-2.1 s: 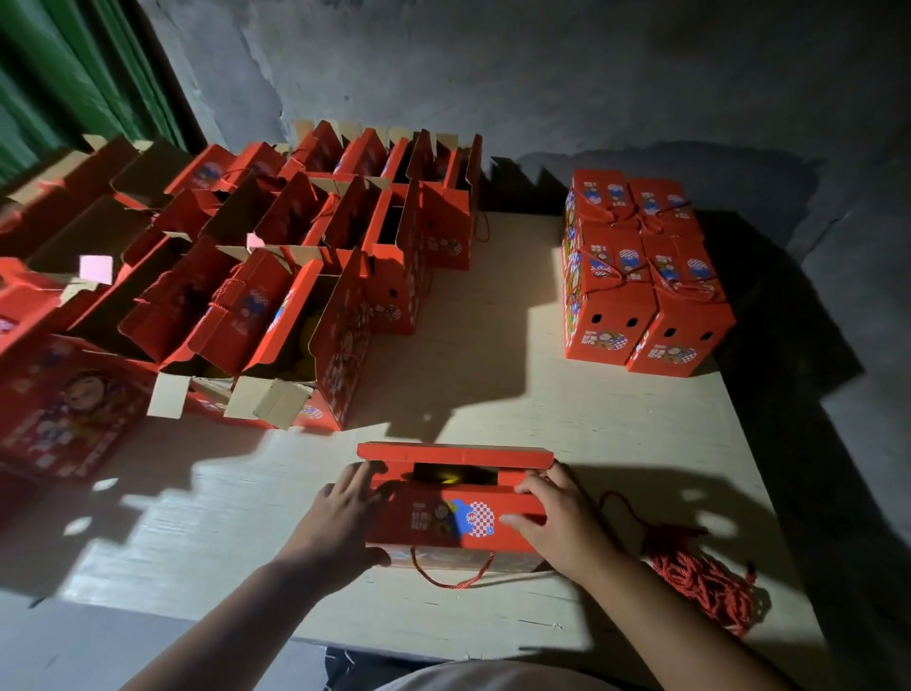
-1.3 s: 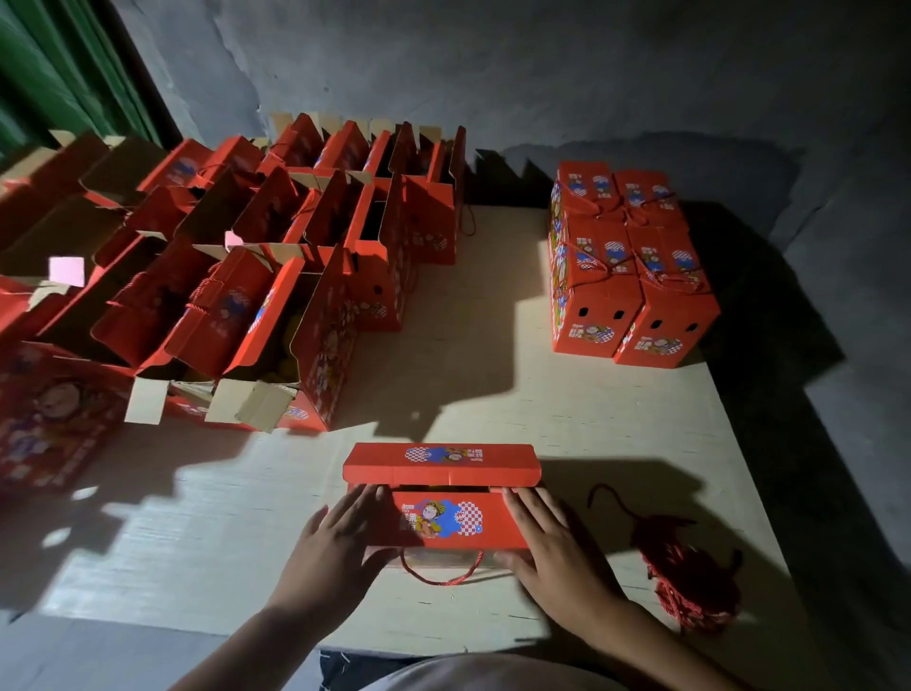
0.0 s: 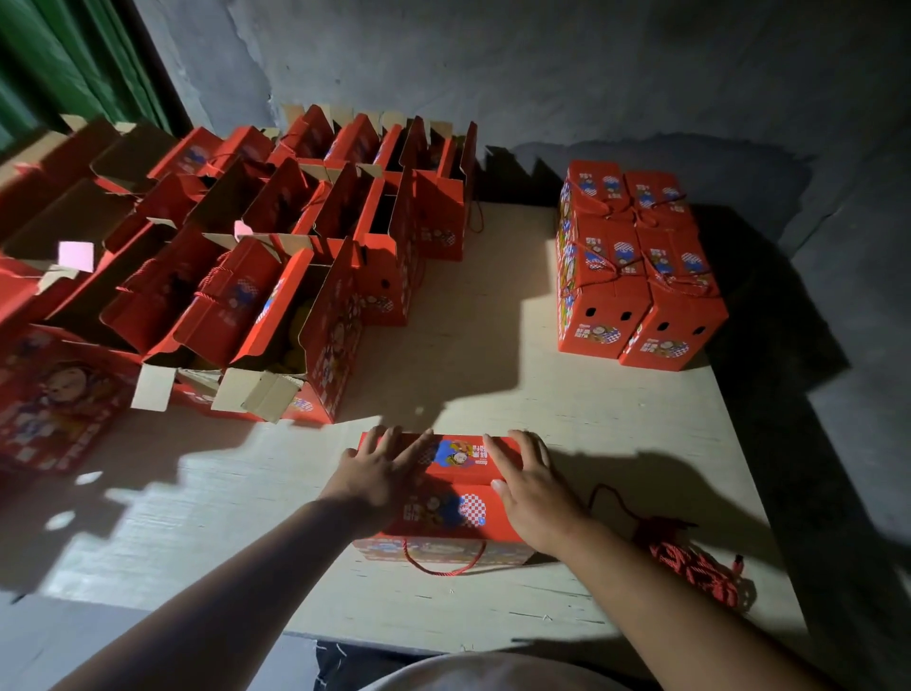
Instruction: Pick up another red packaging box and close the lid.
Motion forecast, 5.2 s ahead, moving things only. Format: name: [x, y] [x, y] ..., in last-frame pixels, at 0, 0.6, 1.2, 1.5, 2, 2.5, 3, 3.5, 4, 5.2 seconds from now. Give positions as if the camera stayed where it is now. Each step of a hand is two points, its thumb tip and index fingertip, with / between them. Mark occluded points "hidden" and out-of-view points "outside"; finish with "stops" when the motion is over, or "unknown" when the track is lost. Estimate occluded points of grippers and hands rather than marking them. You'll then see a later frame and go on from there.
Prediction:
left hand: [419, 483]/[429, 424] [429, 493]/[429, 428] [427, 491]/[424, 430] [429, 491]/[424, 431] [427, 482]/[425, 430] [426, 482]/[420, 429] [404, 491]/[420, 432] [386, 486]/[408, 438] [382, 491]/[403, 443] [381, 511]/[364, 452]
right hand: [495, 479]/[490, 434] [494, 480]/[489, 437] [478, 480]/[484, 435] [479, 481]/[485, 436] [480, 482]/[485, 436] [473, 482]/[482, 434] [476, 483]/[474, 435] [496, 480]/[483, 439] [513, 486]/[492, 446] [487, 530]/[514, 452]

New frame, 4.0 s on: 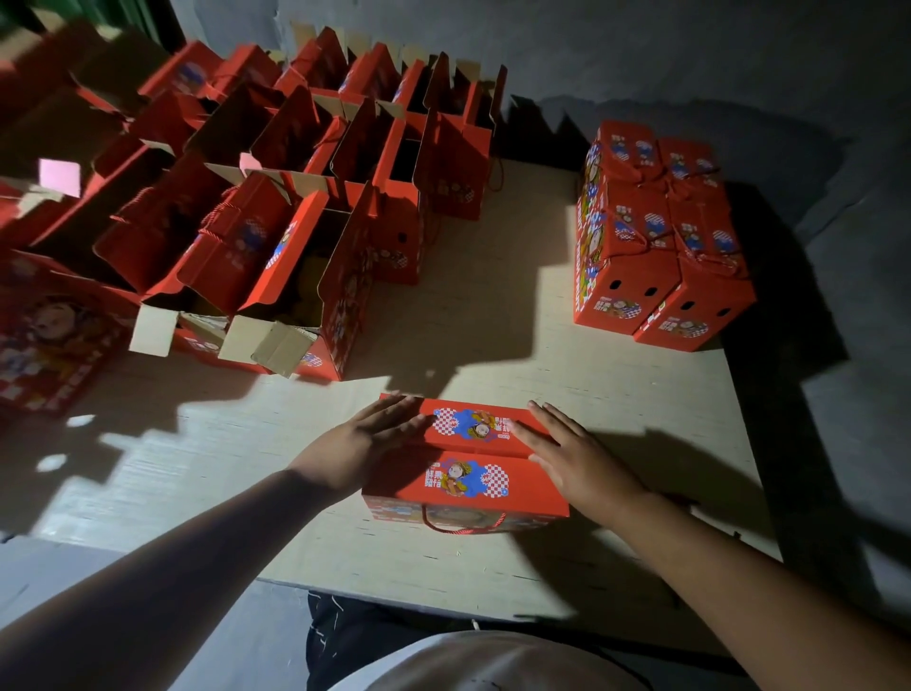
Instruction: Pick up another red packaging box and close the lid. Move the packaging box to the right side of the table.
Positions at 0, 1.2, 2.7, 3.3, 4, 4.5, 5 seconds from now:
red fruit packaging box: [465, 463] [463, 459] [467, 463] [463, 457] [508, 425] [621, 419] hidden
left hand: [401, 454]/[426, 407] [405, 475]/[386, 413] [420, 510]/[383, 429] [425, 498]/[386, 426] [434, 449]/[419, 405] [494, 443]/[482, 391] unknown
right hand: [534, 457]/[515, 416] [511, 499]/[540, 423] [462, 406]/[484, 395] [456, 442]/[443, 397] [526, 347]/[489, 324] [660, 309]/[640, 284] unknown

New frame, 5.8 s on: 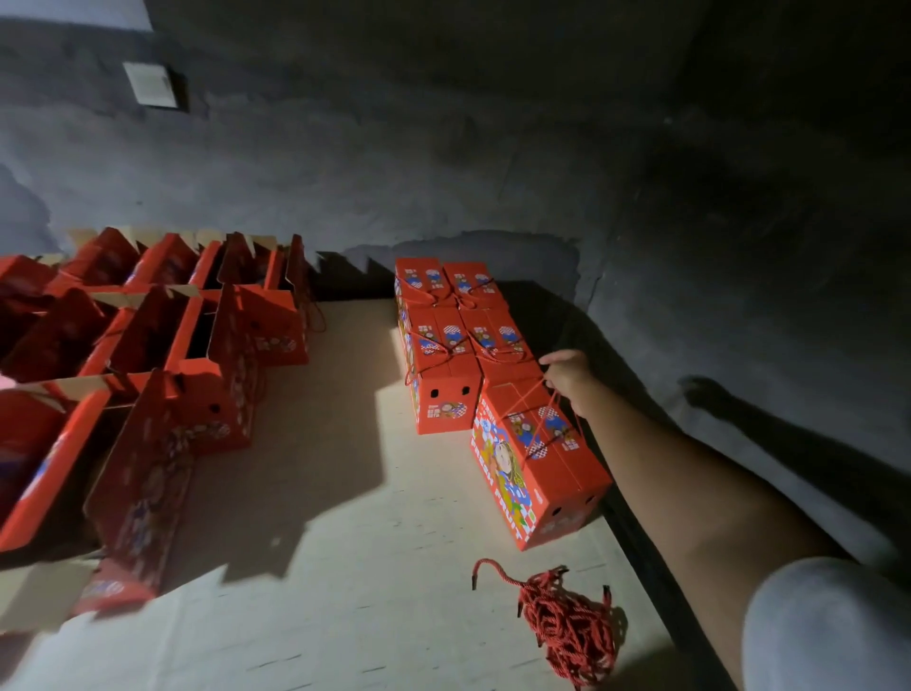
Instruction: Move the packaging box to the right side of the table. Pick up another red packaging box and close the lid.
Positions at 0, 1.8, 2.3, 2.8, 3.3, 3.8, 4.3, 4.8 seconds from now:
red fruit packaging box: [97, 492] [90, 487] [139, 523] [190, 558] [248, 630] [234, 642] [235, 632] [245, 632]

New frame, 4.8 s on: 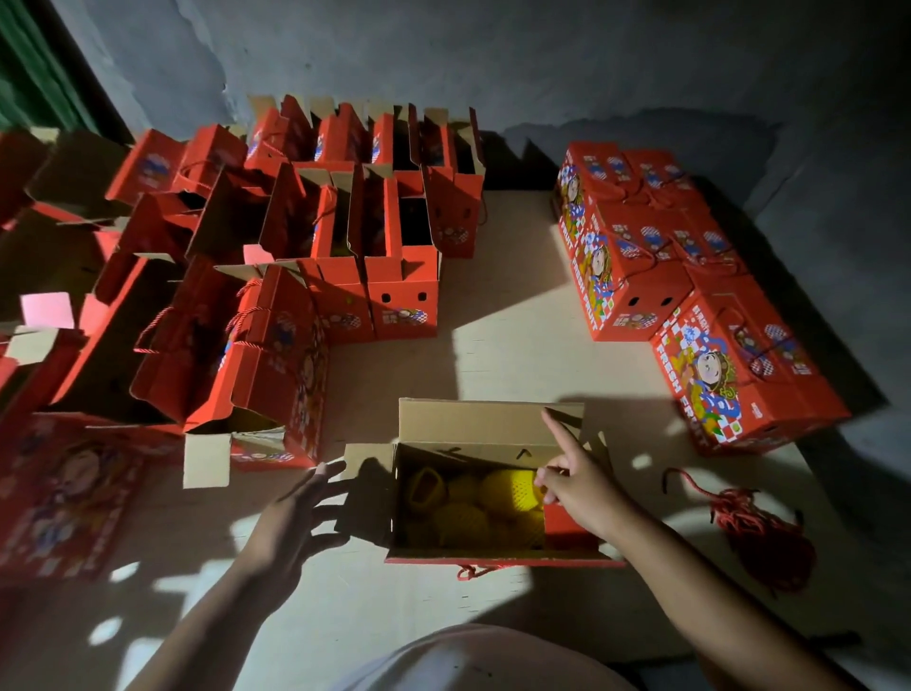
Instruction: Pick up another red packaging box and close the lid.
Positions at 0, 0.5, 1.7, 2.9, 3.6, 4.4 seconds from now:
red fruit packaging box: [487, 496] [494, 513] [498, 505] stops
left hand: [323, 466]/[345, 463] [398, 535]/[382, 497] [416, 491]/[425, 435] [375, 518]/[404, 473] [420, 568]/[421, 482] [417, 526]/[418, 483]
right hand: [538, 469]/[541, 405] [539, 484]/[550, 417] [591, 498]/[586, 501] [573, 515]/[576, 472] [559, 556]/[561, 482] [567, 541]/[565, 494]

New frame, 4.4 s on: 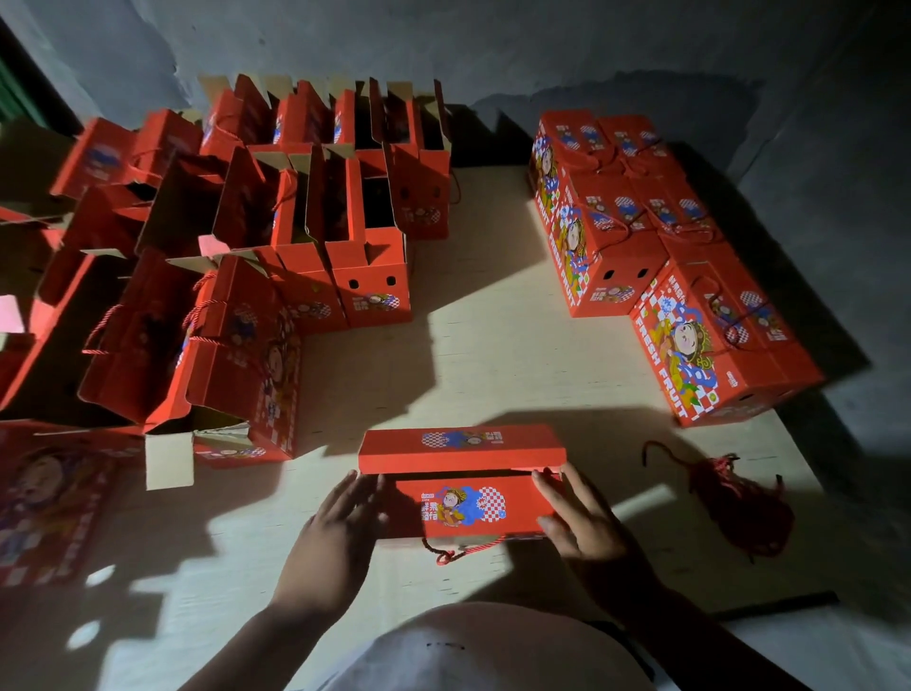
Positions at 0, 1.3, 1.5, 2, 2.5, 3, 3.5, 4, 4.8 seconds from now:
left hand: [383, 515]/[385, 471] [421, 478]/[424, 419] [422, 474]/[421, 419] [432, 470]/[417, 415] [407, 544]/[374, 461] [410, 542]/[346, 457] [411, 551]/[363, 463] [397, 563]/[374, 495] [392, 555]/[385, 516]
right hand: [539, 520]/[537, 473] [523, 467]/[510, 425] [526, 472]/[512, 425] [520, 475]/[514, 427] [502, 551]/[536, 449] [506, 544]/[555, 443] [451, 539]/[482, 451] [472, 539]/[456, 483] [432, 429]/[429, 395]

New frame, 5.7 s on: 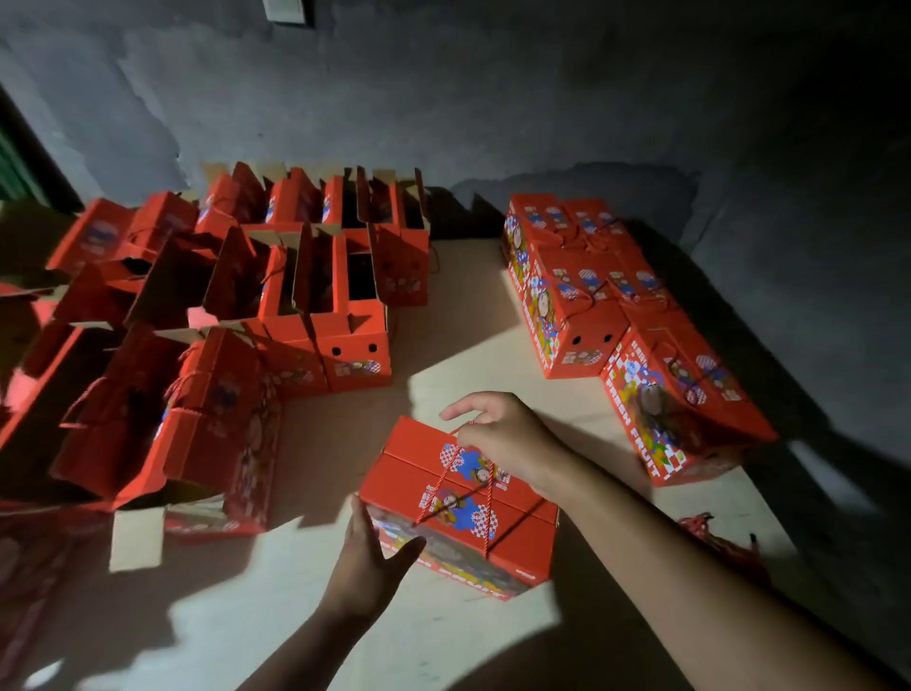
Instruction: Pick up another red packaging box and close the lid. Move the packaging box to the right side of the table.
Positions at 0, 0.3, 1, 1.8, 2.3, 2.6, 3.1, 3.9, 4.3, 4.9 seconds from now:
red fruit packaging box: [458, 506] [506, 477] [573, 427] [616, 403] stops
red fruit packaging box: [350, 306] [350, 306] [350, 306] [350, 306] [350, 306] [350, 306] [353, 307] [377, 366] [407, 494] [397, 560]
left hand: [419, 546]/[385, 493] [481, 501]/[458, 450] [585, 468]/[539, 416] [601, 414]/[578, 380] [524, 402]/[512, 385] [403, 367]/[388, 362] [375, 349]/[340, 347] [397, 430]/[387, 427] [358, 614]/[357, 576] [275, 558]/[304, 550]
right hand: [463, 436]/[442, 420] [513, 409]/[494, 394] [594, 356]/[578, 342] [635, 329]/[624, 315] [573, 404]/[581, 378] [568, 408]/[588, 390] [573, 407]/[587, 378] [575, 427]/[576, 397] [509, 438]/[510, 426] [483, 542]/[482, 529]

